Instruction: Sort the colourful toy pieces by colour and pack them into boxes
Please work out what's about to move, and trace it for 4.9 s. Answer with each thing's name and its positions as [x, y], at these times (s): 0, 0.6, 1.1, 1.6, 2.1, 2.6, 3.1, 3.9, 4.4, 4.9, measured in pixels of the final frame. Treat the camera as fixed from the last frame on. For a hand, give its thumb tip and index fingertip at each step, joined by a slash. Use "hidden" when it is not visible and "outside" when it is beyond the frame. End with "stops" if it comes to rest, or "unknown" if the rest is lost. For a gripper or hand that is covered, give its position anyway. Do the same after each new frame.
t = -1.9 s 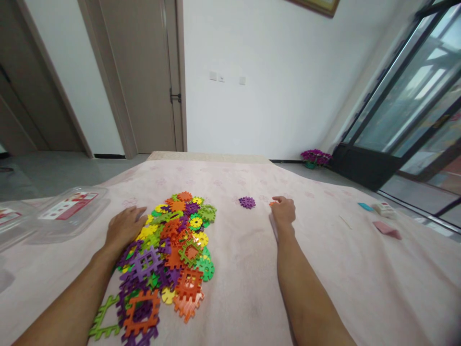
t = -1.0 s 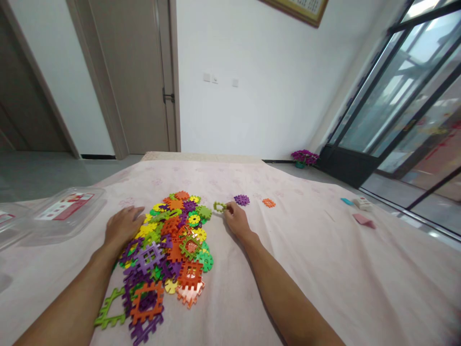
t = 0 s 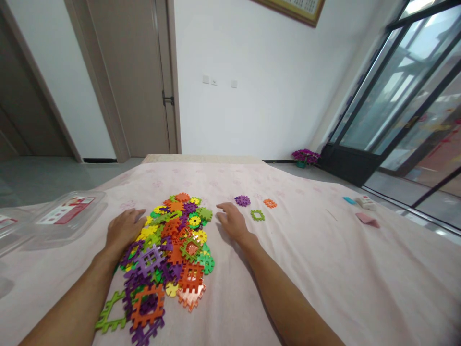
lime green toothed tile: [205, 213] [214, 208] [256, 211] [258, 215] [258, 215] hidden hidden hidden hidden hidden
lime green toothed tile: hidden [204, 213] [204, 213] [204, 213] [204, 215] [249, 207] [252, 209] [259, 214] stops
green snowflake disc: hidden hidden hidden hidden hidden [203, 214] [203, 214] [208, 217] [229, 215] [230, 218]
right hand: [221, 215]/[218, 207] [217, 216]/[217, 207] [258, 218]/[258, 206] [216, 217]/[210, 206] [208, 219]/[204, 216] [255, 202]/[252, 201] [252, 205]/[249, 202] [212, 217]/[208, 214] [231, 212]/[229, 209] [198, 229]/[196, 227]

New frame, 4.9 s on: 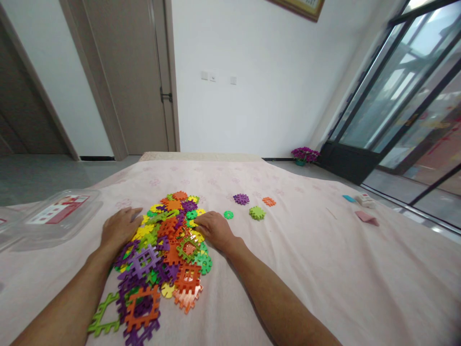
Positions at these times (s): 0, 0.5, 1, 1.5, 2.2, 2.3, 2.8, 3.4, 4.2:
yellow snowflake disc: [194, 223] [223, 205] [230, 201] [225, 201] [225, 201] [225, 201] [225, 201] hidden hidden
yellow snowflake disc: [200, 212] [200, 212] [200, 212] [200, 212] [200, 212] [200, 212] [201, 215] [222, 204] [222, 203]
green snowflake disc: hidden hidden hidden [201, 220] [201, 220] [201, 220] [201, 220] [201, 220] [210, 213]
right hand: [195, 228]/[193, 226] [227, 204]/[225, 206] [231, 209]/[228, 206] [239, 209]/[235, 207] [225, 208]/[223, 204] [222, 209]/[220, 203] [205, 220]/[198, 216] [221, 206]/[219, 202] [215, 210]/[212, 210]

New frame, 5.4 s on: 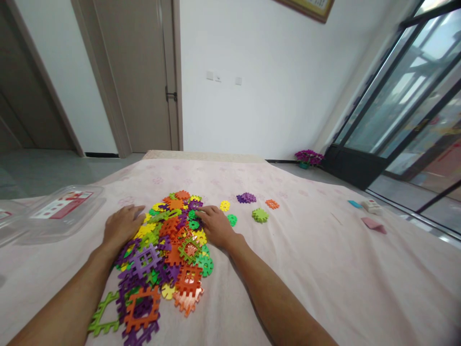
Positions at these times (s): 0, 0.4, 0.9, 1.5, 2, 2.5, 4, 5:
green snowflake disc: [194, 225] [194, 224] [211, 213] [232, 219] stops
purple tile with round hole: hidden hidden [197, 226] [197, 226] [202, 220] [234, 198] [244, 202] [244, 202]
lime green open frame tile: [190, 249] [190, 249] [190, 249] [190, 249] [190, 249] [190, 249] [198, 241] [256, 215]
right hand: [202, 224]/[194, 214] [203, 224]/[202, 220] [216, 211]/[216, 213] [208, 223]/[205, 213] [202, 226]/[197, 212] [235, 203]/[237, 196] [202, 236]/[201, 233] [253, 215]/[256, 214]

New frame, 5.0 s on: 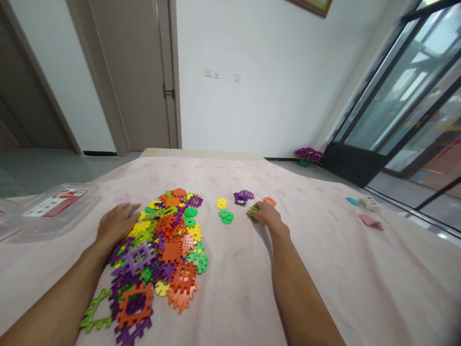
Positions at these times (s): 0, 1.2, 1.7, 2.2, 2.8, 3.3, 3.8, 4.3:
solid orange square tile: [171, 251] [197, 230] hidden hidden [269, 203] [269, 203] hidden hidden
orange open frame tile: hidden hidden hidden [177, 227] [180, 229] [196, 221] [254, 194] [271, 202]
left hand: [139, 211]/[139, 206] [140, 217]/[138, 207] stops
right hand: [250, 212]/[253, 211] [200, 226]/[199, 221] unknown

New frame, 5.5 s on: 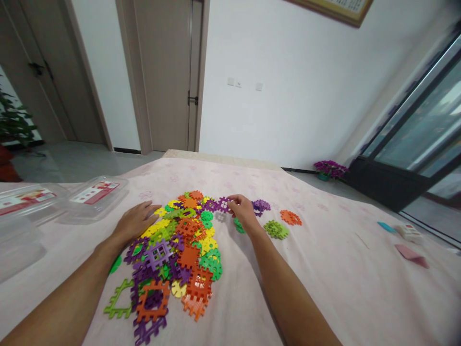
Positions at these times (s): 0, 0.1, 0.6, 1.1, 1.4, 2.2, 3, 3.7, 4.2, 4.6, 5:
purple lattice tile: [224, 205] [238, 200] [259, 207] [259, 207] [259, 207] [259, 207] hidden hidden hidden hidden hidden
purple open frame tile: [210, 206] [210, 206] [210, 206] [210, 206] [210, 206] [218, 209] [253, 205] stops
orange lattice tile: [189, 229] [189, 229] [189, 229] [189, 229] [189, 229] [189, 229] [189, 229] [199, 223] [262, 208] [290, 217] [297, 219]
right hand: [229, 204]/[227, 199] [241, 200]/[240, 196] [262, 198]/[265, 192] [213, 213]/[209, 203] [213, 216]/[211, 211] [220, 214]/[218, 205] [213, 214]/[211, 213] [208, 221]/[204, 217] [267, 204]/[262, 201] [293, 206]/[292, 202] [221, 210]/[217, 210]

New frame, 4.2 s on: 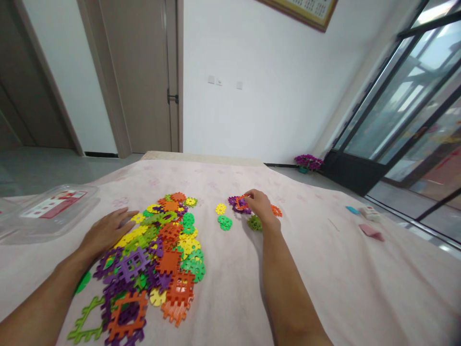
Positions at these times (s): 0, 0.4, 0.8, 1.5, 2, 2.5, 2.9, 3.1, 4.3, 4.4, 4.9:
orange lattice tile: [242, 204] [269, 210] [273, 211] [273, 211] [273, 211] hidden hidden hidden hidden hidden hidden
orange toothed tile: [170, 234] [170, 234] [170, 234] [172, 230] [246, 200] [268, 212] stops
right hand: [248, 199]/[244, 197] [273, 199]/[272, 195] [203, 210]/[199, 210] [176, 227]/[180, 225] [250, 195]/[248, 196] [253, 197]/[251, 193] [191, 225]/[191, 213] [184, 232]/[185, 216] [193, 224]/[186, 221] [191, 226]/[187, 225] [189, 241]/[193, 229]

